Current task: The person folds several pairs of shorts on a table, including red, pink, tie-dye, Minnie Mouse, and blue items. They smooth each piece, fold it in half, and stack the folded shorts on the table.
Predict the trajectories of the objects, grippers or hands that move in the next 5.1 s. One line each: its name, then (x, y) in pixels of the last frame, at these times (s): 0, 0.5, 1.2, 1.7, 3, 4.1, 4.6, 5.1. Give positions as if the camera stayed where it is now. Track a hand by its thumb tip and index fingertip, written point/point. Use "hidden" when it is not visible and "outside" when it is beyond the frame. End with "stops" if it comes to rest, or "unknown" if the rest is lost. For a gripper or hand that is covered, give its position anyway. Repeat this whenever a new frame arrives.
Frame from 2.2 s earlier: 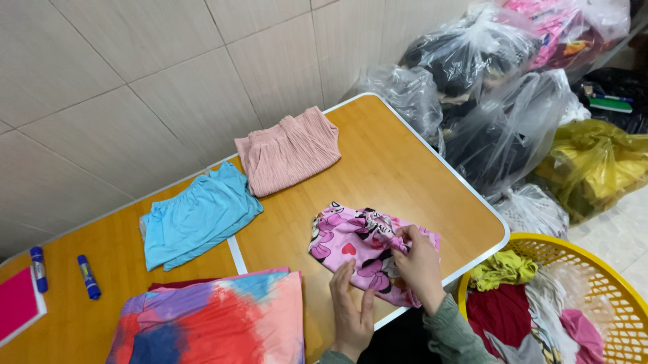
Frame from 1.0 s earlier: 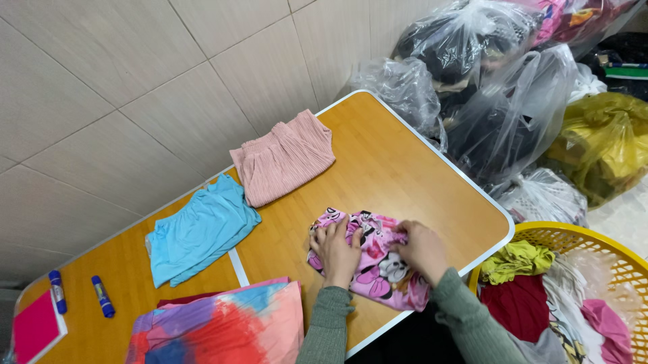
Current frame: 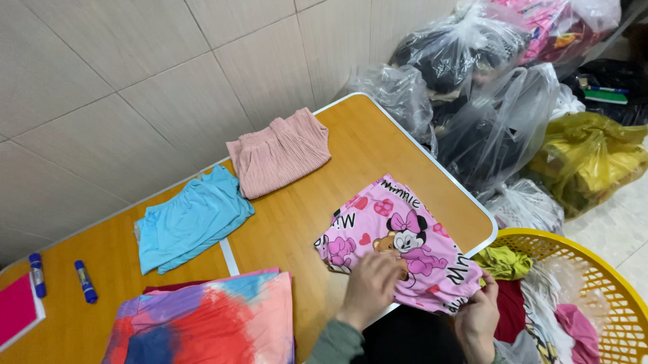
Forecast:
pink Minnie Mouse shorts: (400, 243) (372, 231) (369, 227) (372, 229) (362, 237) (130, 345) (130, 354) (128, 352)
left hand: (398, 272)/(400, 266) (357, 232)/(340, 211) (330, 268)/(334, 254) (321, 260)/(333, 245) (335, 227)/(291, 225) (126, 305)/(112, 302) (119, 328)/(112, 315) (179, 302)/(158, 291)
right hand: (475, 282)/(479, 267) (431, 232)/(446, 204) (403, 265)/(402, 256) (403, 265)/(399, 241) (409, 225)/(435, 223) (267, 294)/(273, 261) (257, 321)/(249, 285) (226, 352)/(210, 309)

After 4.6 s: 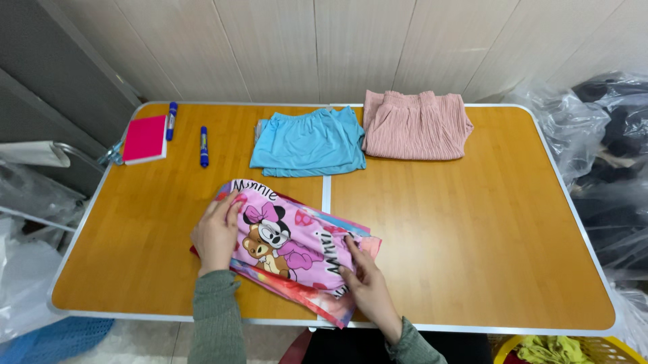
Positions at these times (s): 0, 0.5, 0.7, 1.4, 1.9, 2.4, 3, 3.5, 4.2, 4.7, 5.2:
pink Minnie Mouse shorts: (289, 238) (288, 237) (290, 239) (261, 247) (280, 253) stops
light blue shorts: (309, 141) (309, 141) (309, 141) (309, 141) (310, 145) (363, 181) (472, 258) (485, 281) (475, 276) (466, 266) (465, 267)
tie-dye shorts: (309, 295) (309, 295) (303, 293) (394, 263) stops
dark red shorts: (194, 250) (194, 250) (201, 252) (207, 291) stops
left hand: (239, 205)/(238, 192) (285, 214)/(272, 194) (285, 214)/(268, 194) (291, 217)/(274, 194) (367, 170)/(344, 152) (423, 238)/(409, 202) (440, 306)/(438, 283) (442, 280)/(444, 267) (423, 247)/(421, 223) (447, 291)/(437, 243) (418, 287)/(418, 266)
right hand: (341, 270)/(349, 236) (310, 279)/(320, 237) (311, 279)/(323, 236) (356, 273)/(375, 244) (357, 277)/(372, 251) (449, 268)/(427, 244) (541, 286)/(574, 280) (459, 265)/(483, 255) (592, 322)/(585, 306) (522, 299)/(571, 274) (530, 328)/(545, 302)

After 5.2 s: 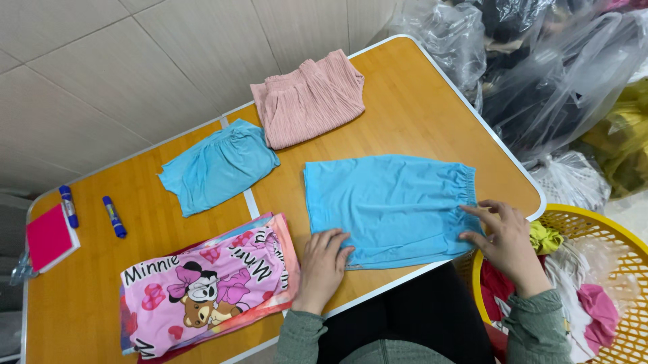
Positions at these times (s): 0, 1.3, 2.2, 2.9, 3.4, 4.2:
light blue shorts: (390, 210) (392, 209) (391, 211) (391, 216) (392, 229) (176, 272)
left hand: (354, 251)/(348, 232) (325, 249)/(325, 240) (335, 241)/(316, 223) (323, 259)/(330, 232) (321, 249)/(324, 242) (121, 315)/(108, 305)
right hand: (462, 236)/(465, 209) (481, 238)/(476, 224) (461, 225)/(477, 217) (473, 245)/(469, 212) (486, 241)/(478, 228) (279, 265)/(259, 265)

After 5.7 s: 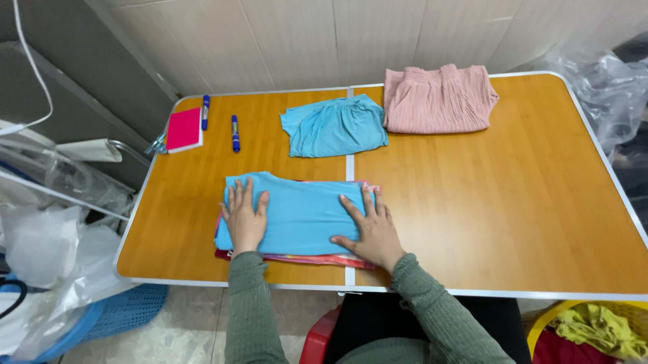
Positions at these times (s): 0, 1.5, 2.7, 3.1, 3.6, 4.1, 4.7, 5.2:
light blue shorts: (296, 214) (309, 216) stops
light blue shorts: (335, 127) (411, 176) (478, 237) (483, 239) (482, 247) (506, 250) (500, 237) (505, 228)
left hand: (268, 193)/(250, 177) (462, 247)/(441, 210) (466, 301)/(467, 291) (412, 238)/(421, 236) (422, 248)/(420, 221) (443, 228)/(448, 200) (456, 213)/(463, 199) (414, 240)/(436, 224)
right hand: (334, 241)/(343, 196) (478, 234)/(474, 218) (513, 258)/(528, 253) (444, 291)/(439, 271) (474, 248)/(478, 226) (514, 257)/(540, 241) (534, 235)/(541, 218) (546, 305)/(547, 285)

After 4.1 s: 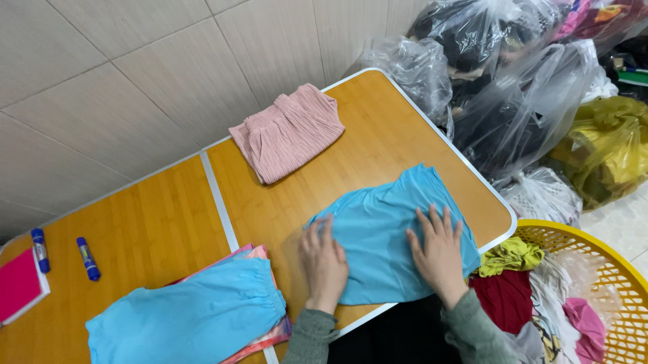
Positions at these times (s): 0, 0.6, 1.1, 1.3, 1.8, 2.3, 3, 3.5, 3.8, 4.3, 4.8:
light blue shorts: (390, 241) (383, 229) (380, 223) (379, 224) (381, 220) (377, 222) (385, 230) (382, 233) (386, 230) (370, 237) (186, 263)
left hand: (337, 243)/(328, 216) (342, 223)/(342, 207) (319, 268)/(330, 243) (330, 265)/(335, 248) (324, 255)/(324, 247) (321, 259)/(323, 257) (324, 274)/(325, 255) (315, 279)/(323, 258) (325, 287)/(323, 250) (288, 267)/(285, 247) (103, 327)/(97, 298)
right hand: (405, 235)/(417, 210) (411, 207)/(410, 190) (443, 265)/(436, 248) (444, 267)/(440, 248) (447, 260)/(445, 247) (453, 257)/(445, 245) (464, 261)/(458, 247) (446, 272)/(439, 246) (452, 254)/(442, 231) (444, 229)/(444, 215) (276, 250)/(270, 251)

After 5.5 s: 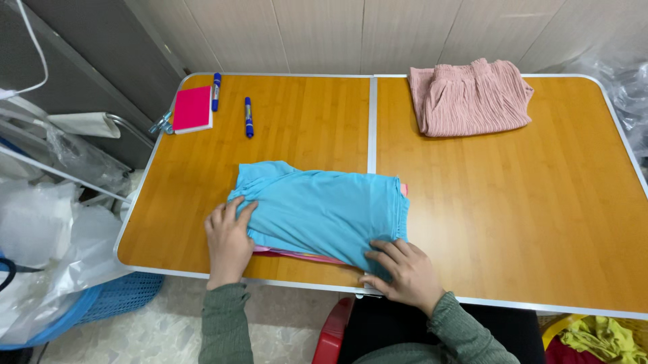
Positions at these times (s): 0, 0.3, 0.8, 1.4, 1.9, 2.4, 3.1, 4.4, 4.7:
pink Minnie Mouse shorts: hidden hidden hidden hidden hidden hidden (283, 193) (285, 131) (278, 134)
light blue shorts: (322, 212) (321, 214) (320, 214) (322, 209) (321, 215) (325, 209) (342, 165) (340, 103) (329, 109)
dusty pink ribbed shorts: (471, 99) (471, 99) (471, 99) (471, 99) (471, 99) (471, 99) (471, 99) (483, 123) (503, 203)
tie-dye shorts: (304, 256) (304, 256) (304, 256) (304, 256) (304, 256) (347, 258) (368, 201) (366, 141) (359, 146)
dark red shorts: (237, 256) (237, 256) (237, 256) (237, 256) (237, 256) (244, 246) (267, 198) (275, 136) (270, 139)
left hand: (241, 231)/(253, 203) (266, 218)/(268, 199) (279, 218)/(277, 202) (282, 215)/(278, 203) (277, 216)/(275, 203) (304, 216)/(284, 196) (348, 193)/(322, 170) (339, 125)/(317, 108) (330, 134)/(308, 115)
right hand: (366, 277)/(370, 255) (371, 220)/(374, 202) (375, 193)/(382, 190) (380, 263)/(380, 246) (375, 261)/(384, 248) (360, 241)/(370, 204) (375, 214)/(383, 180) (453, 179)/(468, 156) (481, 273)/(509, 243)

